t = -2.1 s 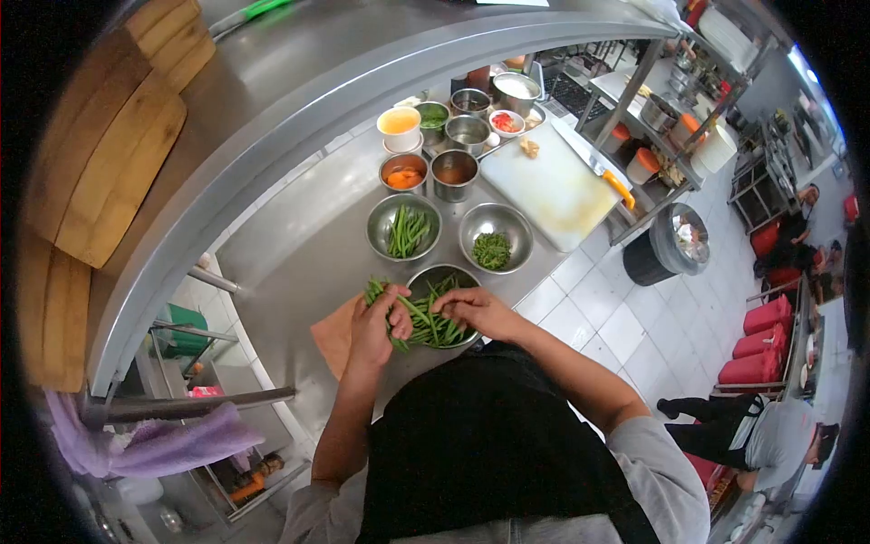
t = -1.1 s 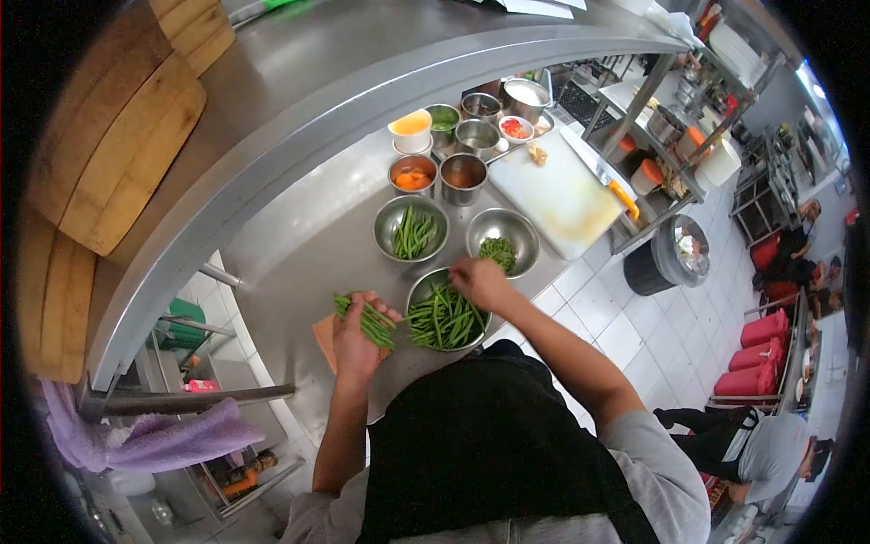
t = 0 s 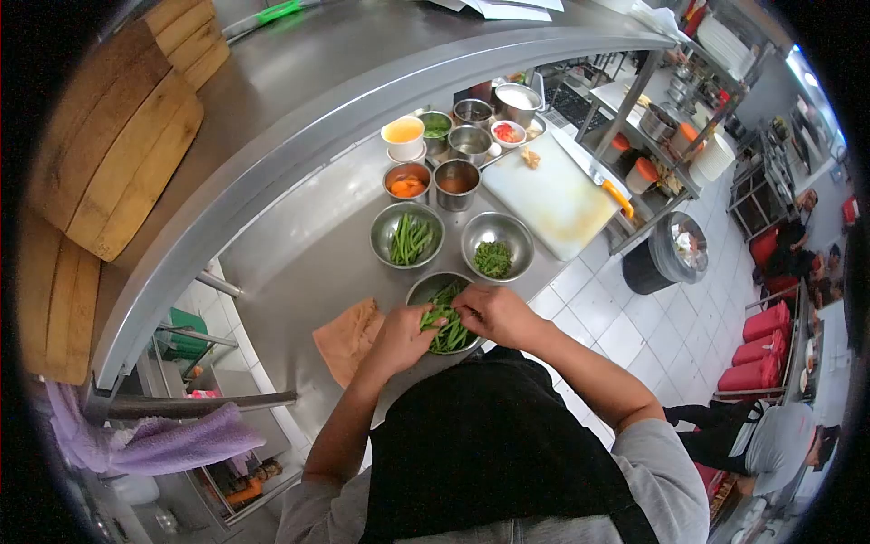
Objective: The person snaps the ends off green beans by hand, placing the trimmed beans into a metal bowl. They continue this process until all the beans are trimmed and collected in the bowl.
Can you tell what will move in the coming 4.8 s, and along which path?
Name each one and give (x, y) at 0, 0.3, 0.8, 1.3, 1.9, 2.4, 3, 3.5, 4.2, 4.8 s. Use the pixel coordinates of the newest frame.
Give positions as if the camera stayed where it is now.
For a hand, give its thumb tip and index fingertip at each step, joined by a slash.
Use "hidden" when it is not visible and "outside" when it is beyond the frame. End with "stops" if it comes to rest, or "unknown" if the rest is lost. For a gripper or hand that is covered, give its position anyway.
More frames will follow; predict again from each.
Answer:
bunch of green beans: (432, 318) (424, 303) (383, 305) (347, 333) (362, 353) (392, 336) (398, 223) (407, 237) (407, 237) hidden
bunch of green beans: hidden hidden hidden hidden hidden hidden hidden hidden (429, 302) (419, 318)
left hand: (445, 320)/(435, 318) (442, 304)/(436, 308) (395, 289)/(402, 296) (348, 324)/(356, 331) (383, 360)/(377, 359) (399, 346)/(390, 340) (408, 220)/(406, 227) (376, 282)/(377, 278) (429, 314)/(428, 315) (418, 328)/(413, 334)
right hand: (464, 313)/(458, 305) (463, 273)/(460, 272) (426, 322)/(417, 326) (503, 232)/(493, 227) (435, 322)/(423, 313) (420, 340)/(422, 331) (494, 240)/(491, 225) (422, 319)/(414, 307) (453, 306)/(445, 299) (461, 289)/(449, 282)

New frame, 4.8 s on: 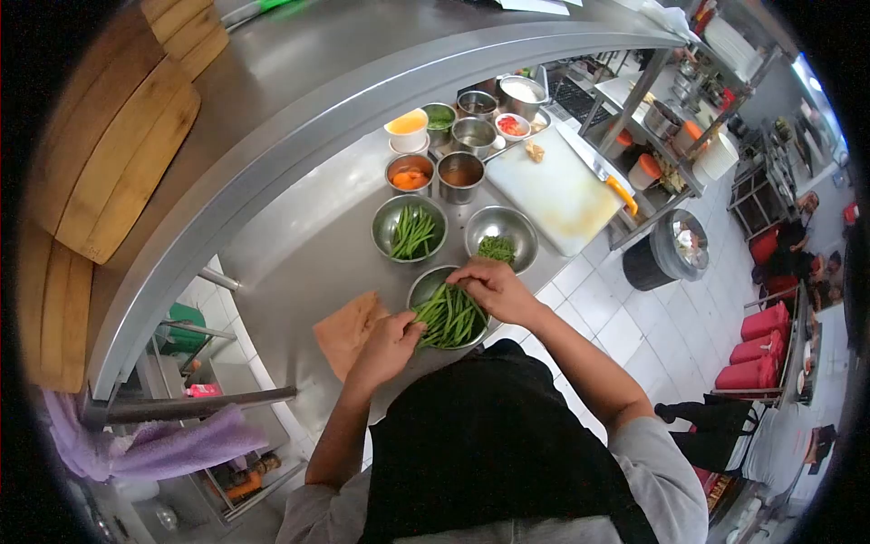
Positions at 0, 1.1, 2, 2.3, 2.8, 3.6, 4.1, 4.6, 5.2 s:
bunch of green beans: (423, 314) (397, 296) (401, 299) (394, 298) (358, 322) (441, 328) (397, 300) (383, 311) (349, 330)
left hand: (422, 325)/(416, 330) (400, 282)/(409, 281) (396, 279)/(406, 275) (396, 290)/(403, 282) (358, 301)/(362, 299) (445, 335)/(432, 332) (398, 288)/(407, 303) (388, 301)/(403, 309) (344, 300)/(354, 311)
right hand: (467, 285)/(454, 277) (452, 302)/(439, 305) (431, 331)/(419, 339) (451, 287)/(445, 299) (467, 325)/(448, 308) (467, 317)/(465, 311) (444, 329)/(432, 331) (497, 246)/(491, 247) (430, 350)/(419, 334)

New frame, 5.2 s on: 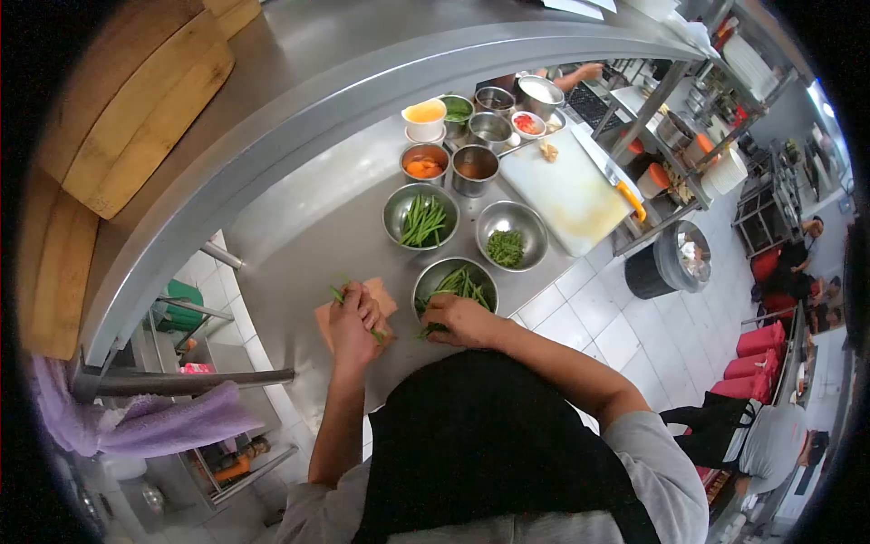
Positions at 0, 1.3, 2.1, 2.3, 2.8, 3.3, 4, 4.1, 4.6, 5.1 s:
bunch of green beans: (356, 313) (441, 309) (422, 312) (427, 314) (435, 297) (390, 297) (423, 293) (404, 289) (400, 284) (385, 301)
left hand: (353, 283)/(363, 294) (453, 312)/(433, 318) (436, 317)/(422, 319) (439, 319)/(426, 321) (451, 291)/(442, 309) (404, 294)/(404, 307) (437, 285)/(433, 290) (423, 279)/(423, 282) (415, 279)/(420, 280) (401, 294)/(407, 293)
right hand: (435, 339)/(425, 322) (480, 300)/(477, 291) (470, 297)/(464, 291) (468, 298)/(466, 292) (465, 269)/(466, 267) (493, 256)/(482, 255) (449, 294)/(444, 295) (470, 275)/(463, 278) (455, 307)/(446, 308) (437, 281)/(436, 283)

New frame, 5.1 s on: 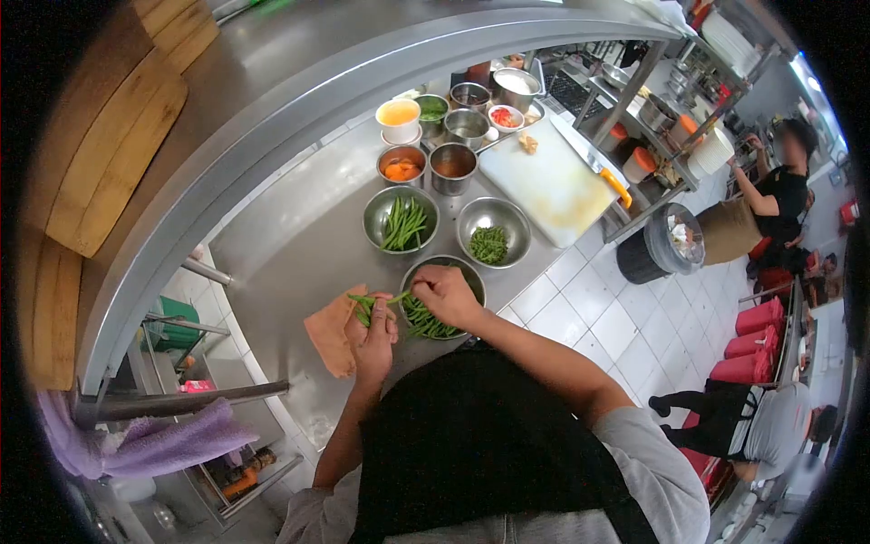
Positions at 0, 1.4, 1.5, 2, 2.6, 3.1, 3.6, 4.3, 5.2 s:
bunch of green beans: (367, 309) (398, 295) (403, 293) (395, 288) (390, 286) (417, 289) (426, 292) (385, 294) (339, 296)
left hand: (381, 300)/(389, 299) (413, 295)/(416, 293) (419, 295)/(420, 293) (411, 288)/(412, 302) (405, 283)/(407, 295) (430, 292)/(431, 293) (436, 299)/(433, 299) (401, 285)/(406, 286) (330, 282)/(335, 277)
right hand: (418, 284)/(417, 286) (424, 279)/(422, 281) (432, 277)/(430, 277) (446, 257)/(439, 257) (425, 311)/(424, 304) (446, 278)/(442, 283) (464, 288)/(454, 293) (459, 282)/(451, 289) (493, 226)/(488, 222)

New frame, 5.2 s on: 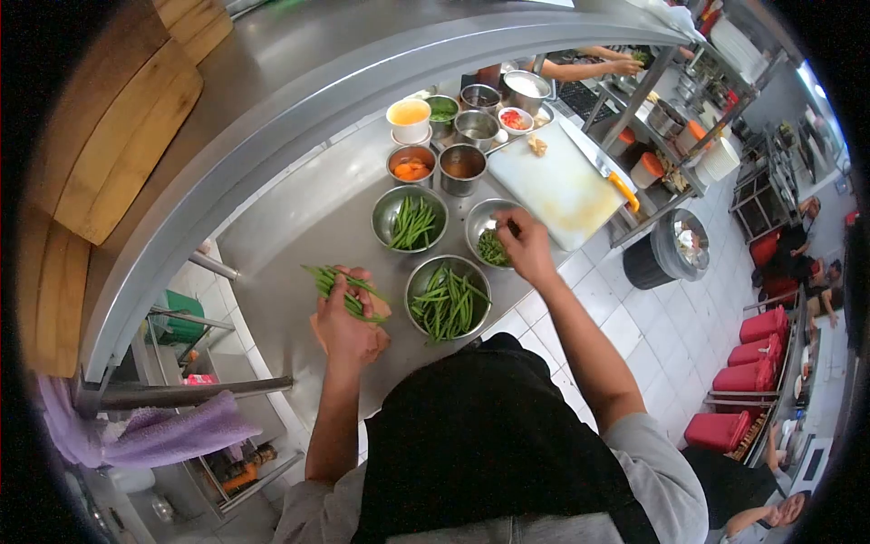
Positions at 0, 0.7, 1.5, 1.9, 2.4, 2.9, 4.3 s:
bunch of green beans: (347, 292) (371, 312) (434, 308) (424, 302) (390, 300) (371, 312) (416, 303)
left hand: (339, 278)/(343, 273) (369, 289)/(377, 299) (440, 309)/(433, 306) (433, 307)/(426, 311) (403, 283)/(414, 296) (374, 287)/(388, 292) (431, 302)/(424, 310)
right hand: (501, 227)/(496, 223) (429, 303)/(420, 289) (461, 307)/(458, 297) (461, 277)/(457, 274) (435, 311)/(424, 316) (511, 226)/(506, 208) (445, 292)/(442, 284)

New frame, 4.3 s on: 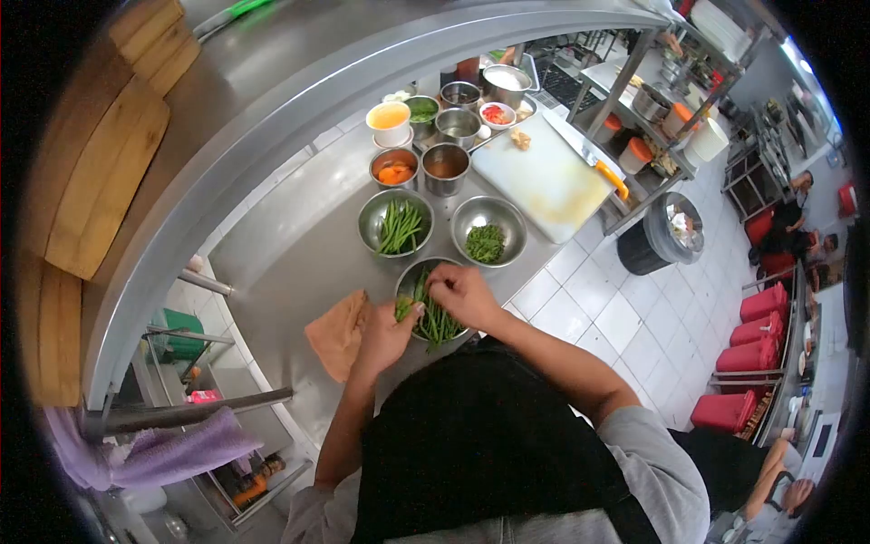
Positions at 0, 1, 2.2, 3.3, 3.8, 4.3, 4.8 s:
bunch of green beans: (405, 307) (353, 317) (401, 303) (401, 286) (398, 305) (342, 309) (408, 304)
left hand: (420, 306)/(414, 314) (356, 293)/(372, 299) (409, 301)/(399, 301) (416, 280)/(414, 295) (418, 294)/(416, 304) (338, 275)/(348, 289) (430, 306)/(436, 300)
right hand: (433, 295)/(430, 287) (481, 236)/(474, 223) (434, 288)/(436, 276) (443, 303)/(432, 309) (450, 267)/(448, 274) (443, 326)/(432, 318) (446, 303)/(444, 295)

